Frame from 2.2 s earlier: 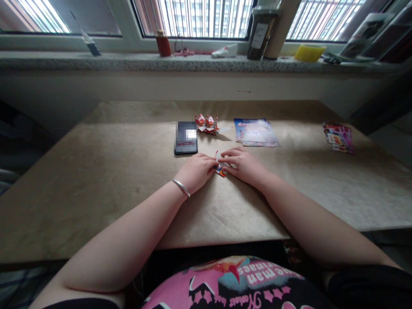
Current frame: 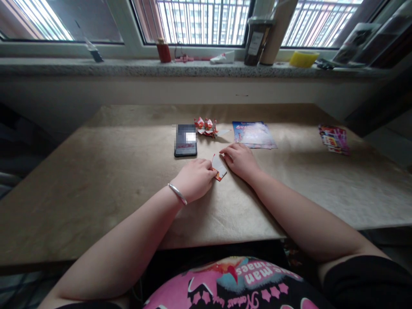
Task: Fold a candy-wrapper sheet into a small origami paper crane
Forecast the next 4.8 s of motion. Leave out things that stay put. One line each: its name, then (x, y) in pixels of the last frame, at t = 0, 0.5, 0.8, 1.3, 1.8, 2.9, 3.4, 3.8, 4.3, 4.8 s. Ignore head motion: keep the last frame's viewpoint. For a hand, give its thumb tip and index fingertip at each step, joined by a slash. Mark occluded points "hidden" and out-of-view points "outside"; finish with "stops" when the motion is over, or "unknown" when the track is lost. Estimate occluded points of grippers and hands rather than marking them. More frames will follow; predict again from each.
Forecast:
left hand: (211, 178)/(215, 178) (210, 178)/(210, 179) (208, 175)/(209, 177) (211, 174)/(212, 172) (212, 174)/(217, 164) (210, 169)/(210, 170) (211, 169)/(211, 171) (211, 169)/(213, 169) (211, 170)/(214, 170) (208, 170)/(210, 171)
right hand: (225, 155)/(221, 154) (224, 164)/(216, 160) (221, 169)/(219, 165) (219, 175)/(217, 167) (225, 175)/(219, 168) (229, 169)/(227, 170) (225, 168)/(225, 170) (224, 169)/(221, 164) (223, 170)/(223, 170) (223, 170)/(224, 170)

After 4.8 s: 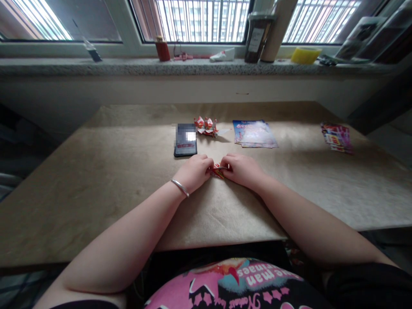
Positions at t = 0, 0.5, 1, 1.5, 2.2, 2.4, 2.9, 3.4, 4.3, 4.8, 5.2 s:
left hand: (208, 170)/(210, 172) (201, 169)/(199, 170) (201, 169)/(199, 170) (200, 171)/(199, 172) (210, 170)/(210, 171) (209, 170)/(209, 172) (208, 167)/(210, 166) (206, 165)/(210, 165) (209, 169)/(211, 169) (208, 169)/(209, 172) (207, 169)/(208, 172)
right hand: (224, 170)/(224, 170) (230, 171)/(230, 171) (231, 171)/(231, 172) (232, 171)/(232, 171) (226, 171)/(225, 171) (227, 170)/(226, 171) (228, 166)/(225, 163) (227, 167)/(224, 166) (228, 166)/(225, 167) (228, 167)/(224, 169) (223, 172)/(225, 172)

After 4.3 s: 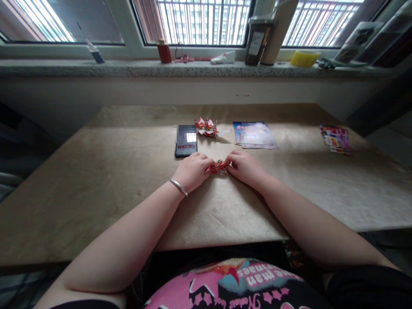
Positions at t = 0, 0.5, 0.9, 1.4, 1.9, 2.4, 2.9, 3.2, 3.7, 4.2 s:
left hand: (210, 169)/(211, 170) (209, 169)/(209, 172) (208, 169)/(209, 172) (205, 171)/(208, 175) (203, 171)/(203, 175) (198, 172)/(199, 175) (199, 170)/(199, 172) (207, 172)/(209, 168) (211, 165)/(208, 166) (216, 167)/(210, 170)
right hand: (229, 166)/(226, 167) (229, 168)/(225, 169) (224, 172)/(225, 172) (225, 175)/(227, 173) (226, 175)/(227, 174) (225, 175)/(224, 175) (225, 177)/(224, 173) (225, 174)/(224, 172) (227, 166)/(224, 167) (220, 167)/(220, 170)

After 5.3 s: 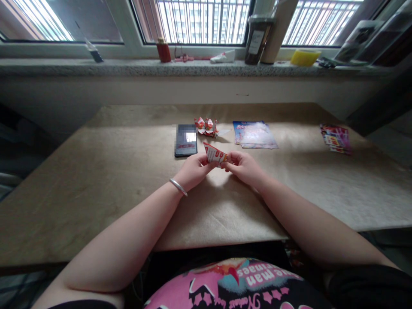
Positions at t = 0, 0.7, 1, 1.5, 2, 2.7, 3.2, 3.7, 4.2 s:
red and white folded candy-wrapper paper: (215, 156) (215, 161) (214, 163) (212, 164) (217, 162) (218, 162) (220, 167) (218, 162) (217, 163)
left hand: (219, 164)/(219, 163) (216, 156)/(216, 160) (211, 150)/(211, 158) (208, 147)/(209, 155) (217, 167)/(218, 168) (212, 166)/(215, 163) (215, 165)/(215, 167) (213, 167)/(212, 161) (211, 167)/(211, 162)
right hand: (221, 165)/(221, 166) (220, 173)/(217, 175) (223, 174)/(220, 176) (219, 171)/(217, 174) (220, 168)/(222, 172) (223, 169)/(219, 171) (223, 165)/(225, 169) (224, 167)/(218, 154) (224, 167)/(220, 157)

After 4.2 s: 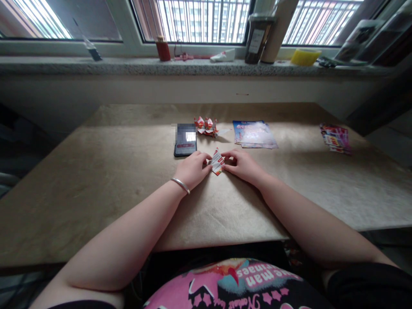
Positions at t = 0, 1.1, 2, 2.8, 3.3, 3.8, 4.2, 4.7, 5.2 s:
left hand: (211, 166)/(211, 161) (208, 166)/(214, 165) (211, 168)/(217, 171) (210, 170)/(215, 172) (205, 170)/(211, 172) (205, 169)/(209, 171) (211, 172)/(216, 172) (211, 171)/(216, 170) (210, 170)/(215, 164)
right hand: (223, 167)/(219, 157) (226, 165)/(222, 163) (226, 166)/(220, 170) (226, 167)/(220, 170) (228, 167)/(222, 171) (228, 169)/(225, 171) (224, 167)/(225, 169) (222, 172)/(221, 163) (224, 172)/(220, 163)

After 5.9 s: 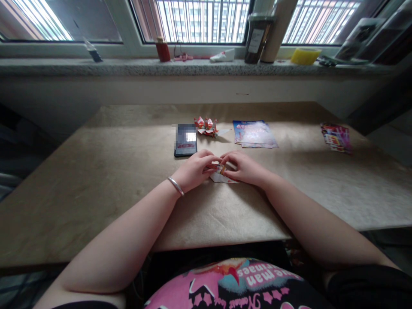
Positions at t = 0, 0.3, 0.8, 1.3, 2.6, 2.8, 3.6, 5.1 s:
left hand: (214, 169)/(222, 163) (212, 164)/(215, 163) (215, 178)/(218, 176) (216, 179)/(218, 179) (217, 169)/(210, 168) (216, 169)/(215, 158) (214, 166)/(214, 160) (211, 167)/(214, 168)
right hand: (223, 172)/(221, 167) (226, 167)/(224, 164) (225, 179)/(223, 177) (228, 172)/(223, 176) (224, 168)/(227, 165) (222, 169)/(224, 161) (222, 168)/(221, 157) (225, 168)/(225, 170)

